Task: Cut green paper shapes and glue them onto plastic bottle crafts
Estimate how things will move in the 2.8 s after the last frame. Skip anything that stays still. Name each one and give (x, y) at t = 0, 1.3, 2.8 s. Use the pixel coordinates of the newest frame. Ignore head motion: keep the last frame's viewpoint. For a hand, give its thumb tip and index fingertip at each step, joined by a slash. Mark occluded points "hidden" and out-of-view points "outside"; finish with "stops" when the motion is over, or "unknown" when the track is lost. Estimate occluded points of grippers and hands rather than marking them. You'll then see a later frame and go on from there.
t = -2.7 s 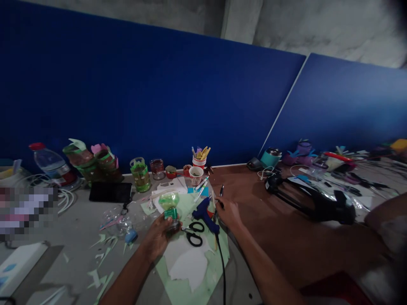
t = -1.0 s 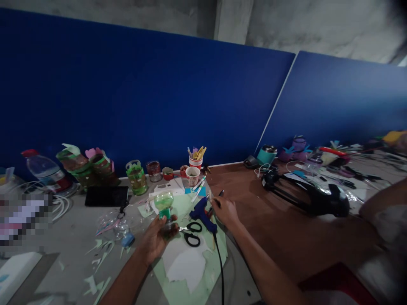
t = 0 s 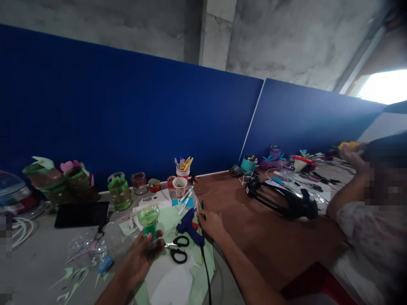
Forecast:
green plastic bottle craft: (149, 223) (150, 225) (128, 223)
left hand: (155, 235)/(153, 231) (155, 235)/(156, 232) (134, 224)/(139, 228)
right hand: (200, 214)/(198, 217) (201, 211)/(198, 212) (158, 210)/(155, 206)

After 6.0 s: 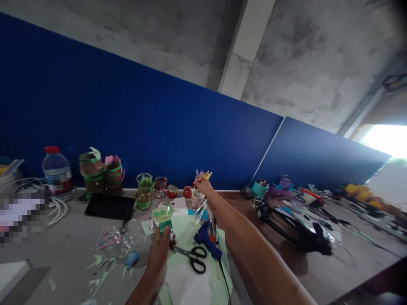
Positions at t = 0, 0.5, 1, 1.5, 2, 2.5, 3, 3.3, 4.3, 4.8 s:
thin red paintbrush: hidden (230, 207) (210, 224) (212, 226) stops
left hand: (170, 224)/(170, 231) (170, 225)/(169, 231) (171, 226)/(172, 234) (170, 226)/(172, 234) (170, 225)/(172, 233) (169, 224)/(172, 233) (169, 225)/(171, 232) (168, 225)/(174, 231) (166, 226)/(174, 225) (167, 226)/(176, 226)
right hand: (195, 175)/(196, 173) (231, 204)/(227, 205) (228, 226)/(223, 227) (226, 228)/(221, 229) stops

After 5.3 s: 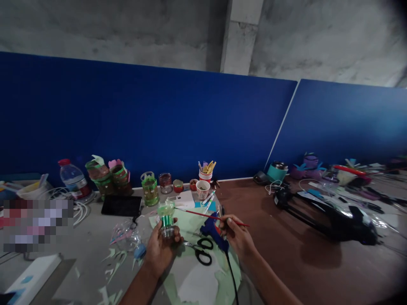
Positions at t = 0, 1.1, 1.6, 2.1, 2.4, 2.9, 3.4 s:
thin red paintbrush: (212, 217) (209, 221) (209, 223) (216, 215) (221, 214) (219, 213) (227, 212)
left hand: (165, 221)/(176, 221) (165, 221)/(174, 224) (165, 221)/(174, 225) (167, 221)/(174, 224) (171, 221)/(177, 233) (172, 224)/(177, 229) (172, 223)/(176, 227)
right hand: (226, 221)/(221, 222) (226, 221)/(221, 224) (225, 222)/(220, 225) (231, 218)/(226, 218) (233, 215)/(228, 216) (233, 214)/(229, 215) (234, 214)/(231, 214)

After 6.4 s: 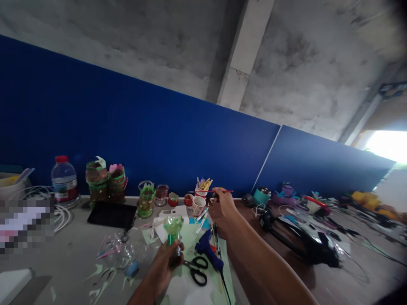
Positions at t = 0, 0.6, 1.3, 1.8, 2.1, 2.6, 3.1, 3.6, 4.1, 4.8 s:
thin red paintbrush: hidden (207, 218) (211, 227) stops

